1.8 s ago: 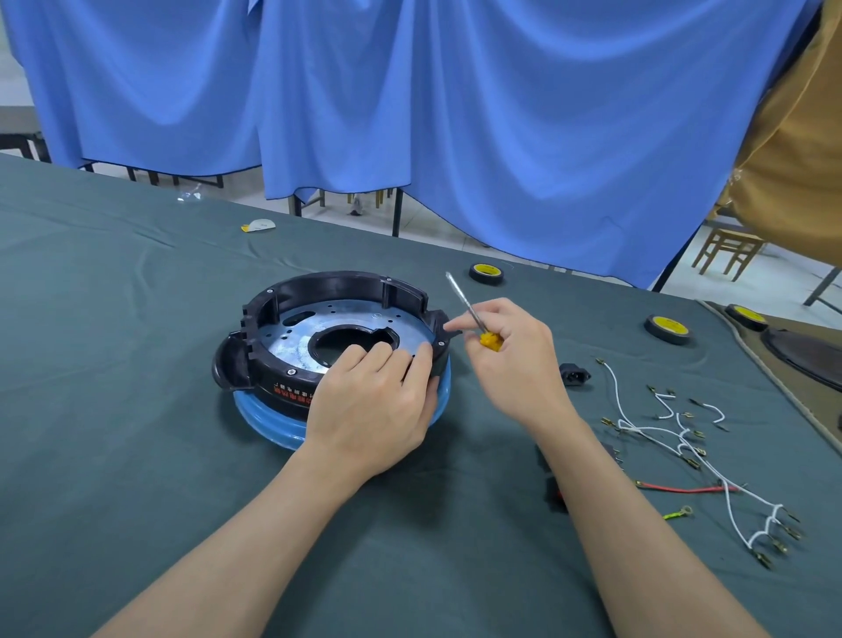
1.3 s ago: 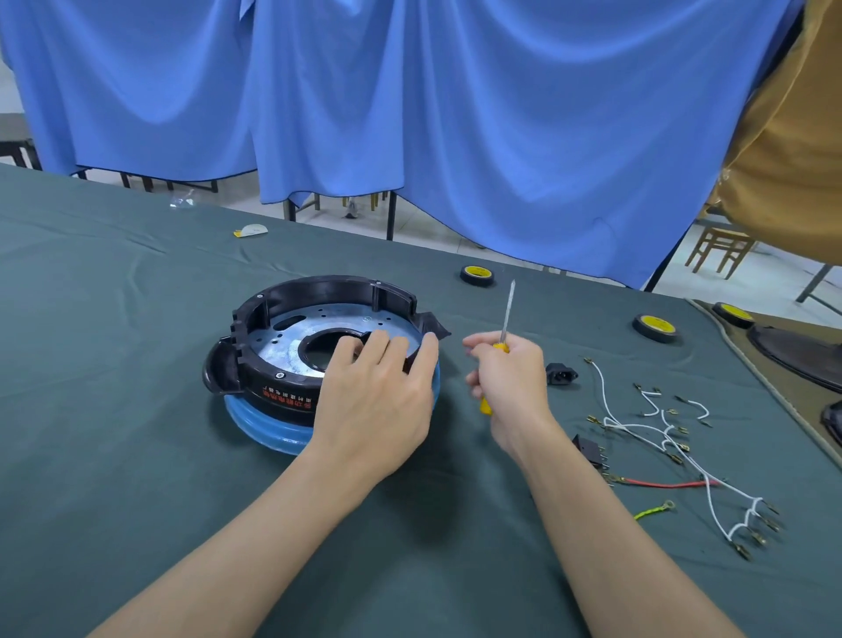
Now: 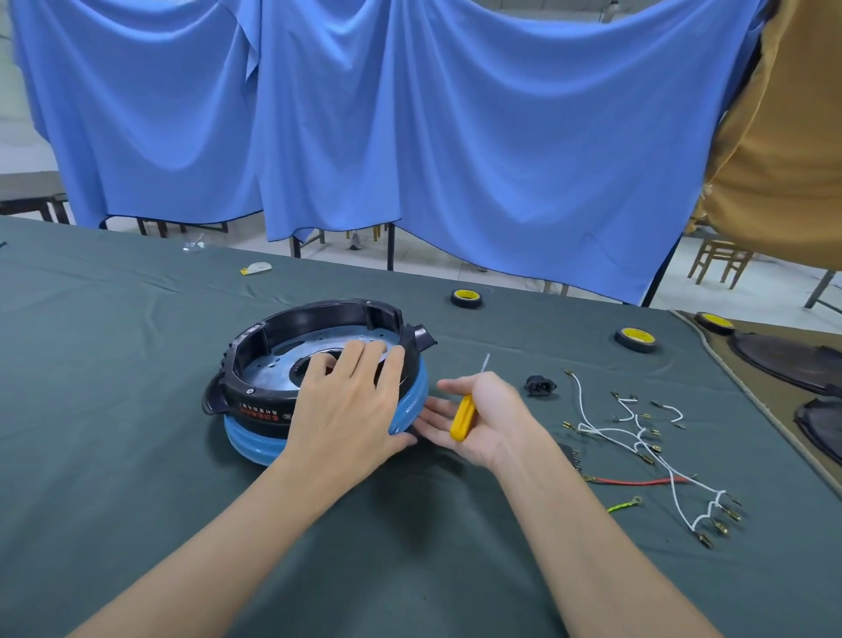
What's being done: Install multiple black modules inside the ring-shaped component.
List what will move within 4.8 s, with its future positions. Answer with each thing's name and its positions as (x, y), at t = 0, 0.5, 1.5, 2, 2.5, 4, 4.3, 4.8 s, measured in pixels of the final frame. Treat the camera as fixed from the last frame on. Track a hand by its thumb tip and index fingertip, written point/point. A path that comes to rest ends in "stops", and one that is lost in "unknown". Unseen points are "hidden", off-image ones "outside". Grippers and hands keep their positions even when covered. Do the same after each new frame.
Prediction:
black and blue ring-shaped housing: (320, 379) (319, 383) (352, 330) (318, 317) (388, 402) (391, 418) stops
yellow-handled screwdriver: (468, 403) (520, 348) (503, 332) (487, 264) (415, 289) (322, 337) (322, 337) (321, 347)
small metal screw: hidden (494, 373) (470, 320) (407, 246) (322, 297) hidden hidden hidden
left hand: (397, 444)/(377, 363) (379, 446)/(372, 366) (401, 389)/(371, 300) (280, 243)/(274, 268) (305, 323)/(296, 350) (296, 345)/(324, 377) (299, 350)/(322, 380) (295, 348)/(319, 382)
right hand: (440, 395)/(429, 386) (513, 367)/(494, 370) (487, 332)/(481, 339) (463, 261)/(455, 271) (385, 293)/(386, 304) (313, 351)/(308, 356) (304, 356)/(309, 360) (293, 365)/(319, 370)

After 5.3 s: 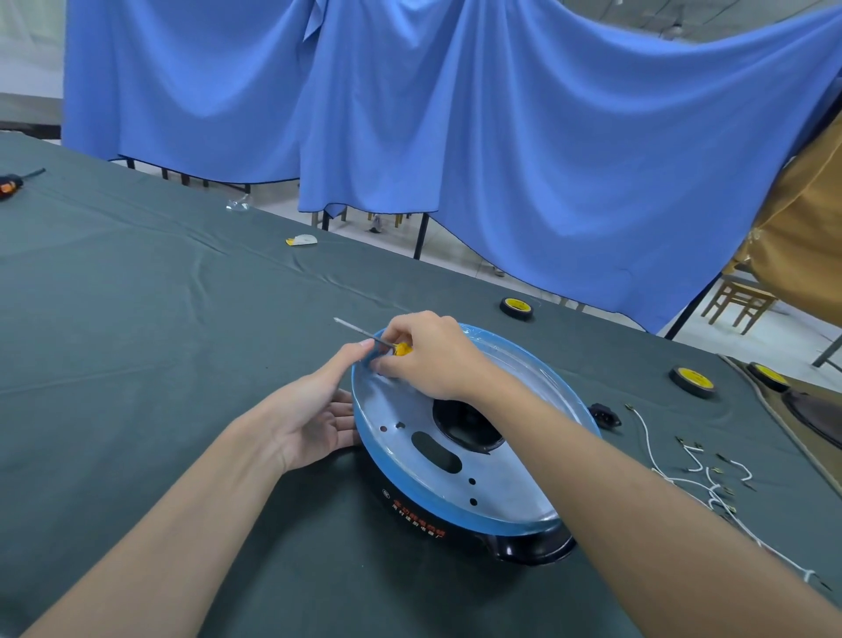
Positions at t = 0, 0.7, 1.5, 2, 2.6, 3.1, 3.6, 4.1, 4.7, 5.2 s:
black and blue ring-shaped housing: (468, 438) (470, 438) (472, 436) (472, 435) (469, 451) (466, 456) stops
yellow-handled screwdriver: (399, 347) (397, 352) (398, 353) (451, 302) (437, 299) (402, 331) (392, 339) (385, 346) (362, 348) (363, 345)
small metal screw: hidden hidden hidden (374, 394) (374, 394) (374, 394) (360, 428) stops
left hand: (381, 349)/(387, 382) (381, 349)/(386, 383) (380, 349)/(387, 385) (380, 350)/(386, 388) (368, 348)/(380, 399) (363, 365)/(367, 411) (358, 360)/(357, 402) (357, 362)/(335, 411) (356, 362)/(328, 412) (356, 363)/(336, 414)
right hand: (367, 359)/(379, 360) (372, 362)/(380, 369) (367, 359)/(399, 373) (431, 305)/(442, 284) (430, 280)/(455, 245) (390, 309)/(397, 276) (380, 313)/(384, 286) (352, 318)/(385, 313) (352, 311)/(340, 283) (333, 305)/(351, 277)

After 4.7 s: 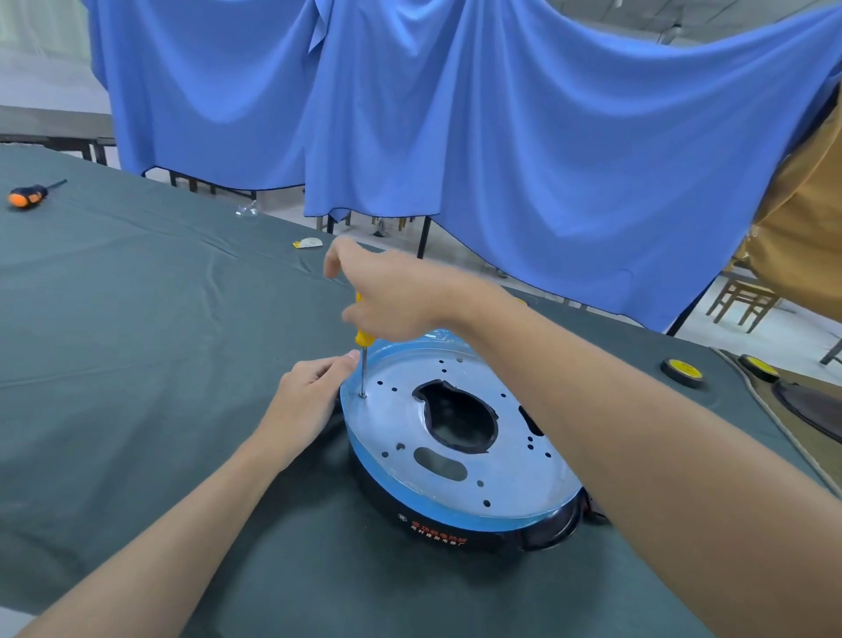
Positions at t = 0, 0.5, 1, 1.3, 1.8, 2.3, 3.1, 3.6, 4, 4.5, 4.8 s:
yellow-handled screwdriver: (364, 335) (365, 333) (373, 339) (377, 339) (374, 334) (373, 333) (374, 326) (374, 322) (376, 322) (385, 327) (385, 325)
left hand: (359, 349)/(334, 397) (359, 350)/(341, 398) (358, 349)/(336, 399) (360, 349)/(333, 398) (358, 351)/(329, 397) (356, 349)/(332, 397) (391, 334)/(393, 326) (397, 329)/(389, 317) (393, 330)/(396, 320) (401, 340)/(402, 326) (395, 339)/(401, 332)
right hand: (355, 302)/(344, 278) (337, 297)/(354, 272) (361, 314)/(359, 281) (347, 311)/(378, 283) (362, 309)/(367, 291) (356, 310)/(370, 295) (362, 289)/(373, 290) (351, 288)/(374, 294) (366, 291)/(370, 289) (372, 280)/(400, 298) (376, 292)/(387, 299)

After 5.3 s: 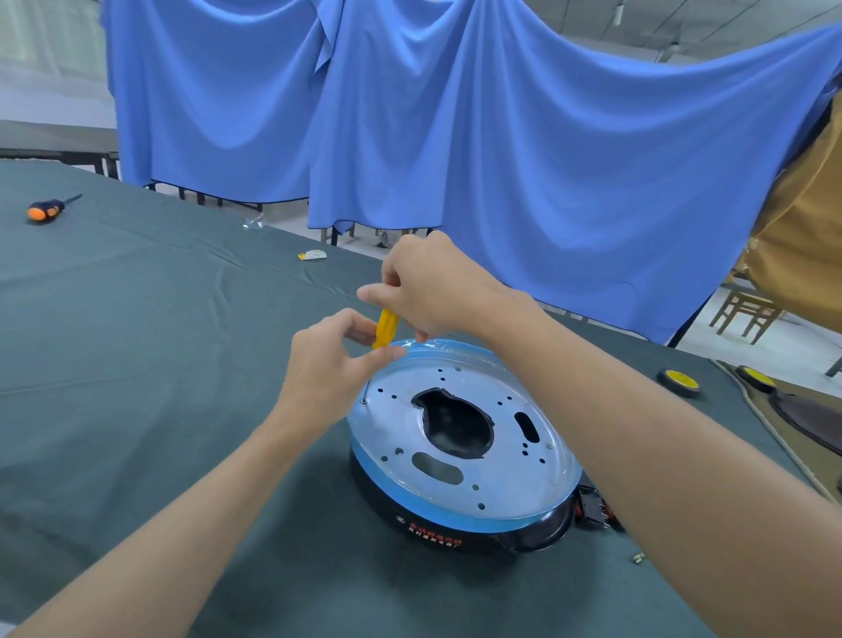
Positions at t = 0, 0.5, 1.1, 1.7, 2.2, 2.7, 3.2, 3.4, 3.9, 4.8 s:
yellow-handled screwdriver: (384, 337) (382, 332) (385, 337) (384, 334) (386, 336) (391, 348) (384, 348) (385, 349) (370, 347) (378, 343)
left hand: (402, 351)/(385, 342) (395, 344)/(396, 337) (399, 350)/(391, 344) (391, 346)/(390, 346) (394, 348)/(402, 343) (365, 376)/(387, 338) (358, 354)/(386, 386) (357, 354)/(364, 397) (358, 358)/(364, 399) (360, 359)/(344, 400)
right hand: (363, 287)/(400, 305) (372, 308)/(381, 310) (370, 300)/(402, 319) (367, 297)/(396, 310) (372, 310)/(386, 312) (384, 328)/(392, 339) (378, 322)/(402, 339) (387, 352)/(388, 345) (372, 336)/(383, 354) (377, 339)/(375, 344)

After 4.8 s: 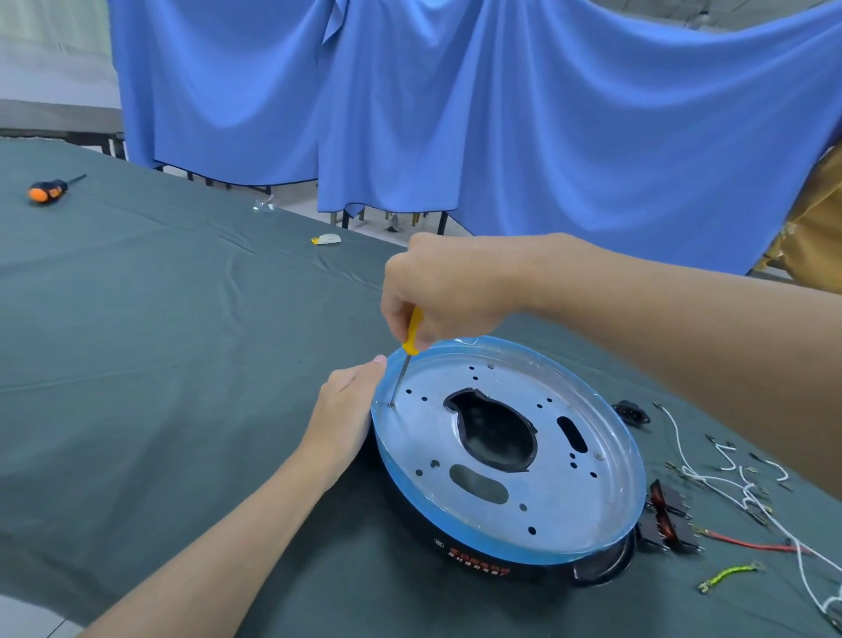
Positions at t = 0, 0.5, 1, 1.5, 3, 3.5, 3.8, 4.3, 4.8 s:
black and blue ring-shaped housing: (503, 454) (502, 453) (502, 453) (501, 453) (503, 381) (475, 303) (436, 354) (429, 374) (428, 374)
yellow-handled screwdriver: (412, 342) (402, 344) (433, 351) (419, 346) (647, 391) (744, 403) (731, 424) (652, 450) (615, 462)
left hand: (388, 357)/(369, 402) (388, 355)/(382, 400) (386, 358)/(373, 403) (387, 356)/(375, 400) (472, 269)/(478, 230) (537, 400)/(560, 319) (470, 432)/(509, 377) (458, 451)/(490, 422) (504, 390)/(494, 374)
right hand: (411, 337)/(408, 343) (396, 322)/(418, 346) (427, 352)/(443, 345) (409, 333)/(438, 332) (572, 358)/(573, 366) (624, 362)/(619, 369) (615, 389)/(607, 389) (579, 430)/(568, 417) (542, 444)/(553, 437)

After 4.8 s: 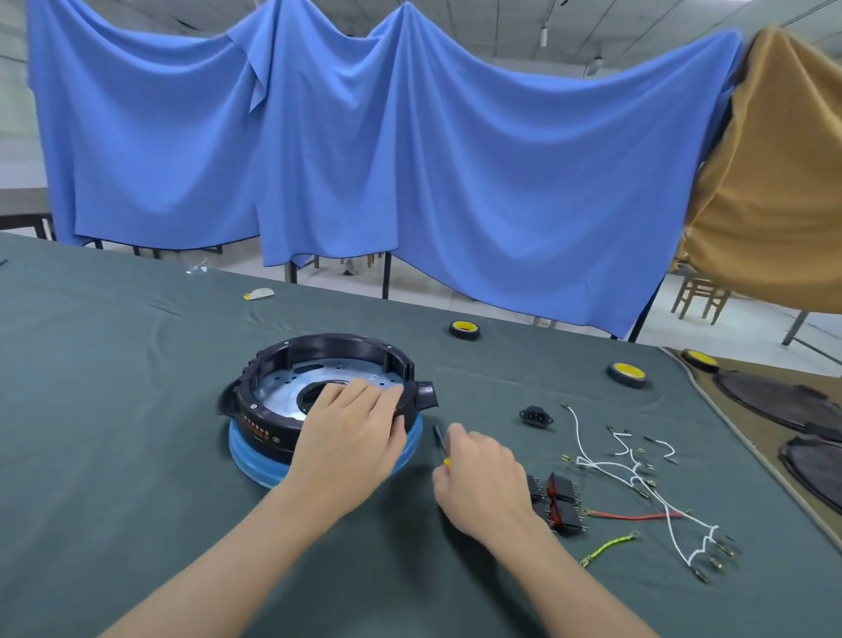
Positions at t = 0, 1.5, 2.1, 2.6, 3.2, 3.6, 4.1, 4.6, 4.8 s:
black and blue ring-shaped housing: (326, 408) (322, 410) (331, 414) (338, 422) stops
yellow-handled screwdriver: (446, 456) (468, 408) stops
black power socket module: (535, 417) (524, 417) (494, 405) (447, 421) (448, 420) (444, 416) (430, 424) (425, 400) (409, 370)
left hand: (394, 412)/(389, 399) (390, 411)/(393, 391) (396, 423)/(403, 397) (432, 426)/(423, 413) (436, 420)/(425, 407) (429, 417)/(424, 413) (430, 417)/(417, 406) (424, 408)/(422, 381) (415, 377)/(415, 354)
right hand: (445, 457)/(453, 448) (536, 409)/(527, 407) (487, 392)/(494, 392) (460, 410)/(448, 408) (460, 418)/(445, 396) (455, 414)/(441, 394) (441, 425)/(432, 405) (439, 405)/(439, 387) (440, 413)/(436, 403)

